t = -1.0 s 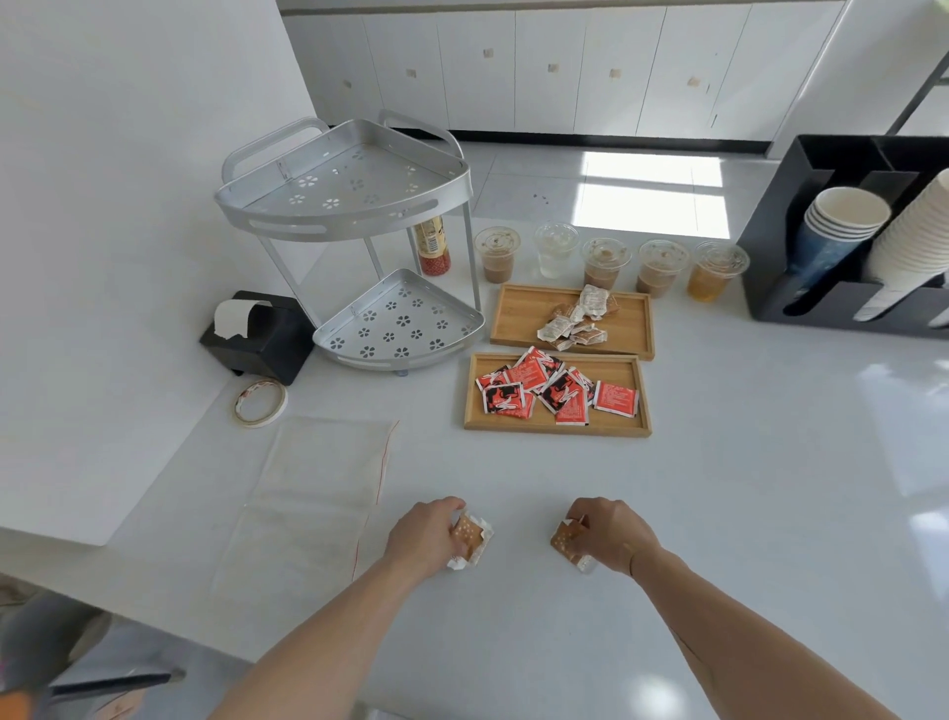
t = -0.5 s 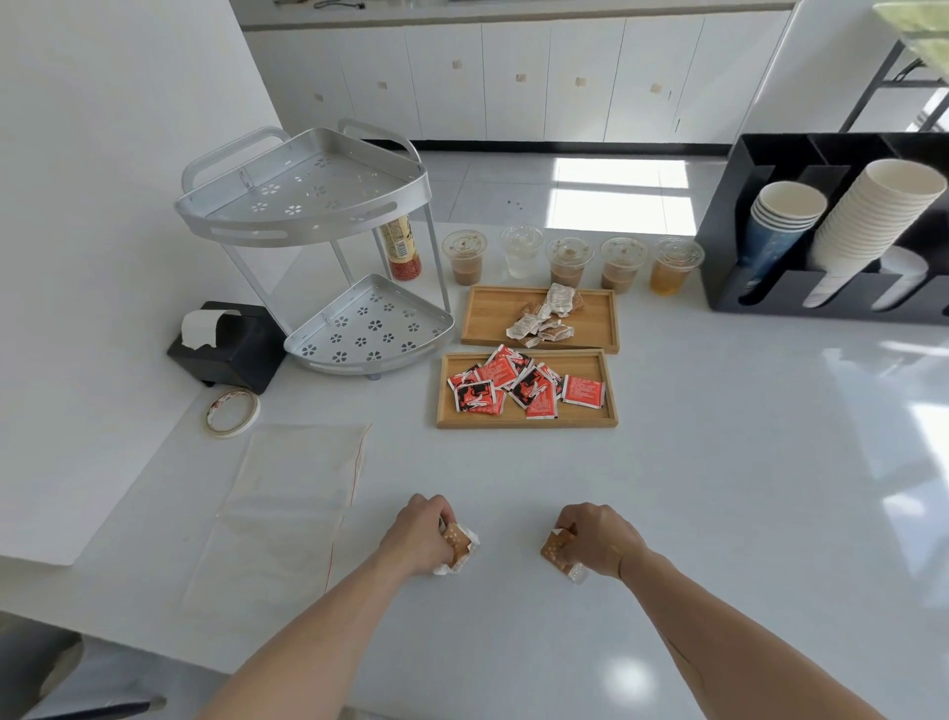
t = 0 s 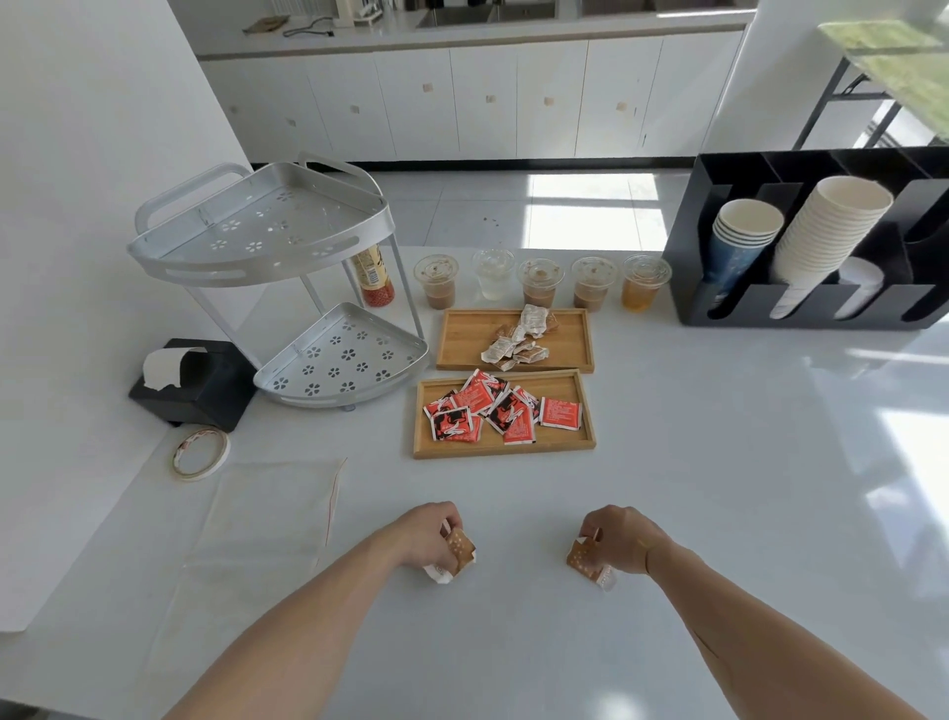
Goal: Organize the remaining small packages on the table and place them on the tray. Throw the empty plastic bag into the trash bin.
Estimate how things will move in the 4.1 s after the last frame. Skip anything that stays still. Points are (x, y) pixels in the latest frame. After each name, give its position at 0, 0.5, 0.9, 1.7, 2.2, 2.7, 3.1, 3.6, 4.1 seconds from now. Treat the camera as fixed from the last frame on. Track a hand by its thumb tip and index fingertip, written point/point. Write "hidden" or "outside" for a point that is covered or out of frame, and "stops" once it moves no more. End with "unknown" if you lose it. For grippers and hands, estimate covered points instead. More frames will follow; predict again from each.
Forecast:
brown and white small packets: (455, 555) (456, 405) (474, 345) (480, 338) (483, 336) (473, 337) stops
brown and white small packet: (589, 561) (592, 426) (592, 357) (564, 346) (559, 340) (568, 342) stops
left hand: (452, 564)/(459, 535) (454, 418)/(468, 400) (464, 347)/(475, 338) (472, 333)/(481, 318) (479, 328)/(476, 315) (480, 416)/(461, 423) (401, 512)/(392, 504) (182, 620)/(176, 610) (140, 651)/(128, 622)
right hand: (593, 555)/(579, 533) (584, 410)/(584, 408) (583, 339)/(584, 340) (563, 329)/(560, 330) (564, 332)/(570, 334) (565, 408)/(570, 411) (528, 501)/(533, 497) (367, 547)/(376, 541) (306, 520)/(320, 503)

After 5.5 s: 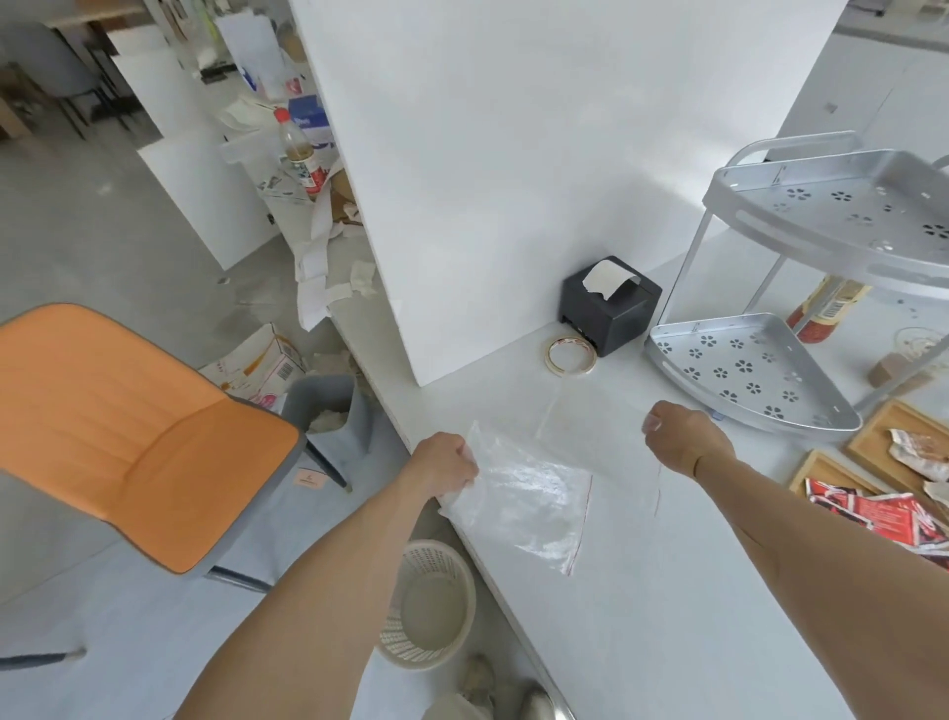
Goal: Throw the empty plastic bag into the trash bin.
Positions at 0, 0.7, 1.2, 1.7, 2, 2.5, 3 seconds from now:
clear plastic zip bag: (519, 497) (362, 483) (220, 538) (240, 605) (287, 616) (362, 611) (402, 603)
clear plastic zip bag: (601, 441) (483, 411) (358, 482) (359, 560) (387, 589) (412, 598) (434, 597)
left hand: (469, 470)/(468, 472) (318, 462)/(317, 476) (206, 516)/(194, 533) (231, 593)/(226, 599) (273, 613)/(273, 614) (349, 619)/(349, 611) (394, 609)/(394, 600)
right hand: (666, 432)/(651, 431) (523, 395)/(503, 396) (384, 440)/(374, 444) (383, 531)/(376, 529) (404, 561)/(397, 551) (429, 576)/(425, 569) (445, 582)/(444, 576)

